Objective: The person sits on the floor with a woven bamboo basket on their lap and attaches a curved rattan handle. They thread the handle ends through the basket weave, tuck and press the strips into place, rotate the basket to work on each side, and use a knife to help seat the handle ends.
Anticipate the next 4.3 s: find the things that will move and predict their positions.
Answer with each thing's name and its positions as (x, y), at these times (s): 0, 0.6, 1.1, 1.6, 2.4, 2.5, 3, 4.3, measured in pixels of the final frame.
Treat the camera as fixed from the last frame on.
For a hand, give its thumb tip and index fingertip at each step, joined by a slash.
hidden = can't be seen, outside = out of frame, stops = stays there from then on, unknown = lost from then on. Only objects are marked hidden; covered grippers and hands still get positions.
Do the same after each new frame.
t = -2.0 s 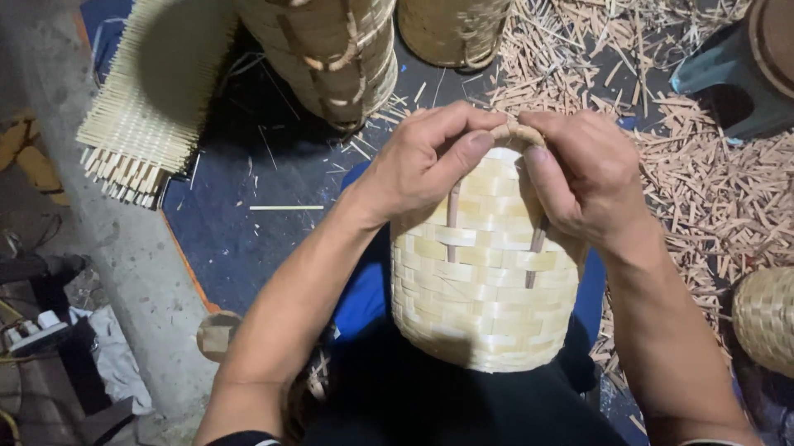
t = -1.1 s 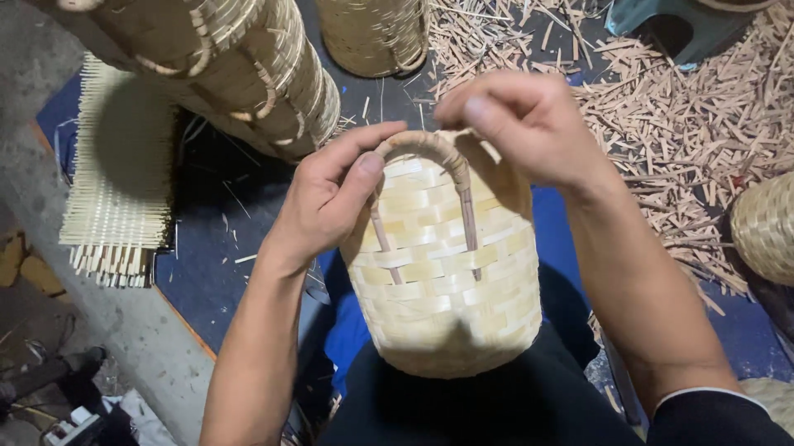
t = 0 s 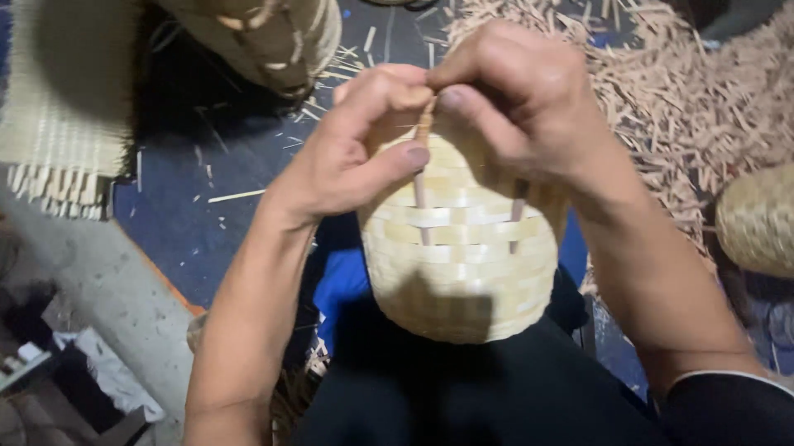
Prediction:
woven bamboo basket: (462, 229) (471, 206) (509, 200) (514, 201) (499, 196) (484, 206) (457, 200) (486, 172)
curved rattan handle: (429, 109) (421, 95) (470, 68) (467, 72) (498, 72) (497, 80) (500, 74) (419, 88)
left hand: (423, 158)/(419, 116) (472, 246)/(467, 201) (505, 260)/(519, 226) (516, 272)/(517, 237) (503, 261)/(482, 208) (449, 210)/(419, 133) (413, 171)/(386, 78) (385, 180)/(375, 169)
right hand: (451, 99)/(447, 89) (434, 72)/(465, 50) (509, 54)/(545, 61) (503, 65)/(538, 76) (517, 81)/(531, 86) (518, 85)/(525, 89) (518, 80)/(539, 51) (609, 92)/(586, 38)

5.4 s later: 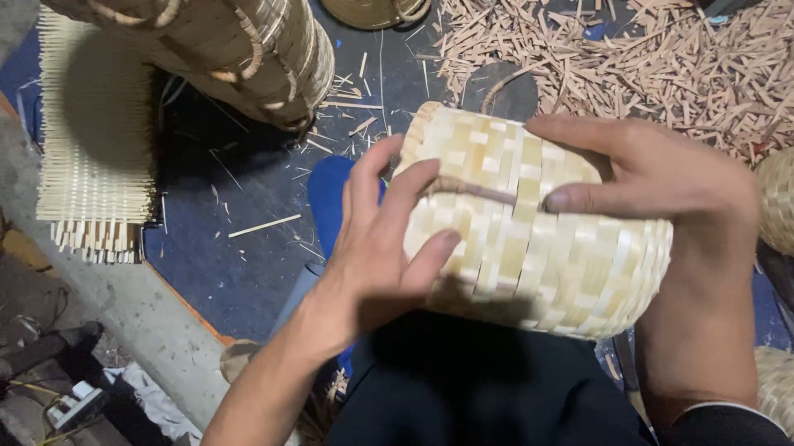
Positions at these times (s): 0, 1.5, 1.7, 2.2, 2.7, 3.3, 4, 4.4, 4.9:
woven bamboo basket: (531, 225) (526, 214) (527, 212) (521, 217) (519, 224) (503, 232) (383, 220) (303, 253) (299, 215)
curved rattan handle: (440, 185) (415, 180) (415, 189) (400, 238) (406, 223) (405, 314) hidden hidden hidden
left hand: (452, 243)/(434, 176) (450, 257)/(437, 237) (456, 264)/(442, 246) (449, 283)/(396, 208) (410, 237)/(383, 187) (387, 267)/(386, 227) (246, 184)/(248, 162) (165, 240)/(175, 219) (164, 248)/(188, 234)
right hand: (556, 204)/(540, 129) (547, 152)/(518, 118) (546, 154)/(520, 117) (554, 186)/(527, 130) (558, 202)/(539, 136) (651, 159)/(575, 155) (522, 210)/(523, 142) (540, 135)/(547, 117) (496, 138)/(497, 118)

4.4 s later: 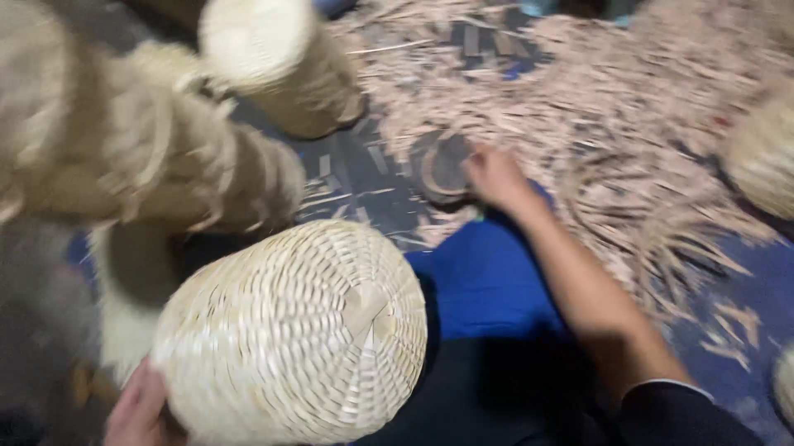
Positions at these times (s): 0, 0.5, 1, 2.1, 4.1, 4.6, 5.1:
woven bamboo basket: (292, 334) (273, 303) (278, 322) (309, 305) (266, 387) (266, 370) (268, 368)
curved rattan handle: (429, 177) (421, 146) (285, 211) hidden (224, 245) (196, 259) (164, 274)
left hand: (160, 363)/(169, 340) (157, 372)/(178, 352) (149, 367)/(166, 348) (175, 378)/(190, 346) (191, 336)/(179, 295) (190, 327)/(181, 287) (197, 324)/(184, 285)
right hand: (468, 164)/(470, 145) (438, 175)/(432, 157) (359, 252)/(329, 199) (392, 238)/(370, 200) (312, 155)/(269, 147) unknown

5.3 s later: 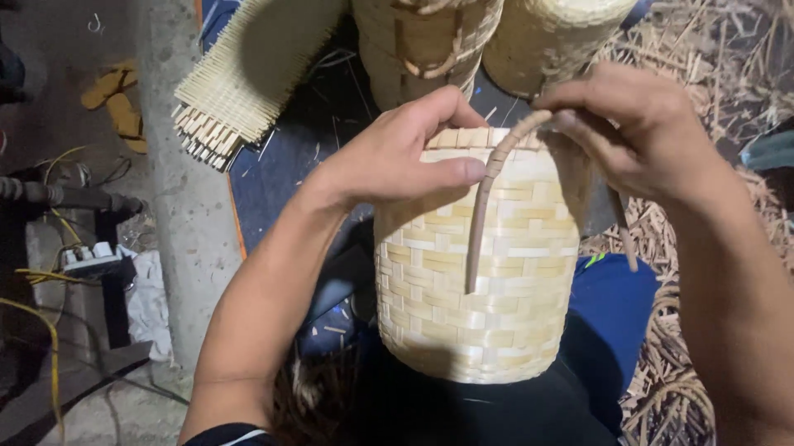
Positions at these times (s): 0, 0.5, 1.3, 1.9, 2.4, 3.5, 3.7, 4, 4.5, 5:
woven bamboo basket: (478, 258) (473, 251) (502, 246) (506, 253) (514, 256) (509, 248) (514, 254) (511, 251) (506, 263) (497, 261)
curved rattan handle: (543, 119) (526, 129) (612, 98) (618, 98) (653, 77) (598, 102) (591, 116) (560, 137) (531, 156) (531, 121)
left hand: (478, 176)/(477, 138) (487, 212)/(474, 126) (488, 273)/(482, 223) (513, 264)/(492, 211) (527, 269)/(491, 224) (515, 312)/(493, 261) (519, 314)/(497, 264) (525, 305)/(483, 264) (509, 285)/(473, 233) (475, 133)/(482, 125)
right hand: (565, 115)/(554, 101) (529, 137)/(513, 119) (617, 106)/(593, 99) (635, 99)/(606, 95) (683, 69)/(666, 77) (611, 104)/(589, 92) (606, 112)/(585, 108) (576, 136)/(547, 137) (545, 160)/(529, 145) (580, 235)/(548, 139)

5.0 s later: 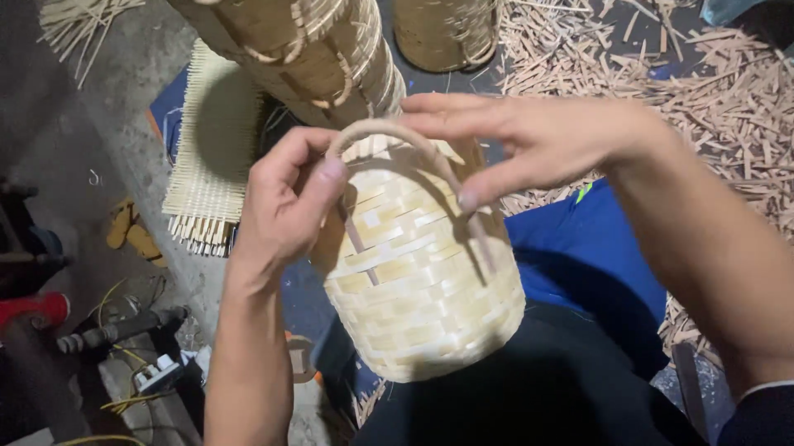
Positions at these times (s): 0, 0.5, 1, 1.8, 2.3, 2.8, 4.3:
woven bamboo basket: (419, 258) (425, 254) (429, 259) (449, 261) (451, 250) (452, 241) (459, 240)
curved rattan handle: (378, 126) (384, 126) (385, 115) (392, 124) (387, 117) (395, 113) (400, 115)
left hand: (339, 159)/(349, 145) (342, 144)/(357, 139) (337, 134)/(381, 131) (359, 155)/(369, 129) (479, 273)/(457, 242) (485, 270)/(458, 232) (470, 268)/(444, 201)
right hand: (466, 208)/(401, 135) (447, 211)/(405, 127) (407, 140)/(420, 129) (417, 146)/(431, 134) (413, 139)/(430, 126) (428, 148)/(440, 136) (405, 130)/(445, 125)

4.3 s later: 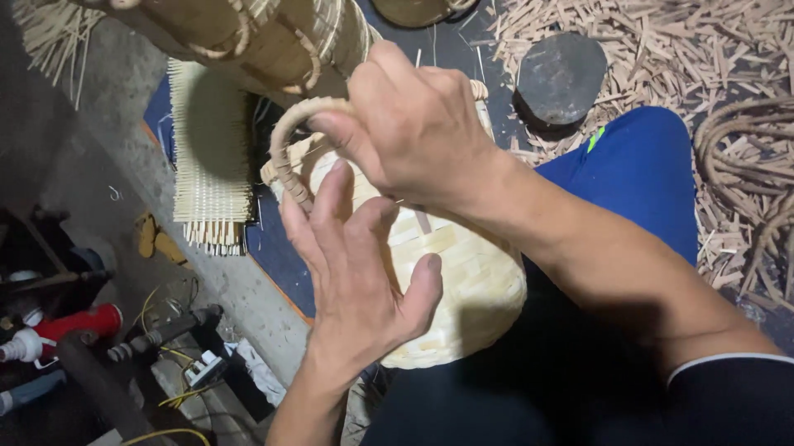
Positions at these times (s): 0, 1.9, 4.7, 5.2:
woven bamboo basket: (409, 235) hidden (372, 241) (369, 246)
long dark-bladed knife: hidden hidden (521, 16) (478, 42)
right hand: (320, 124)/(368, 107) outside outside unknown

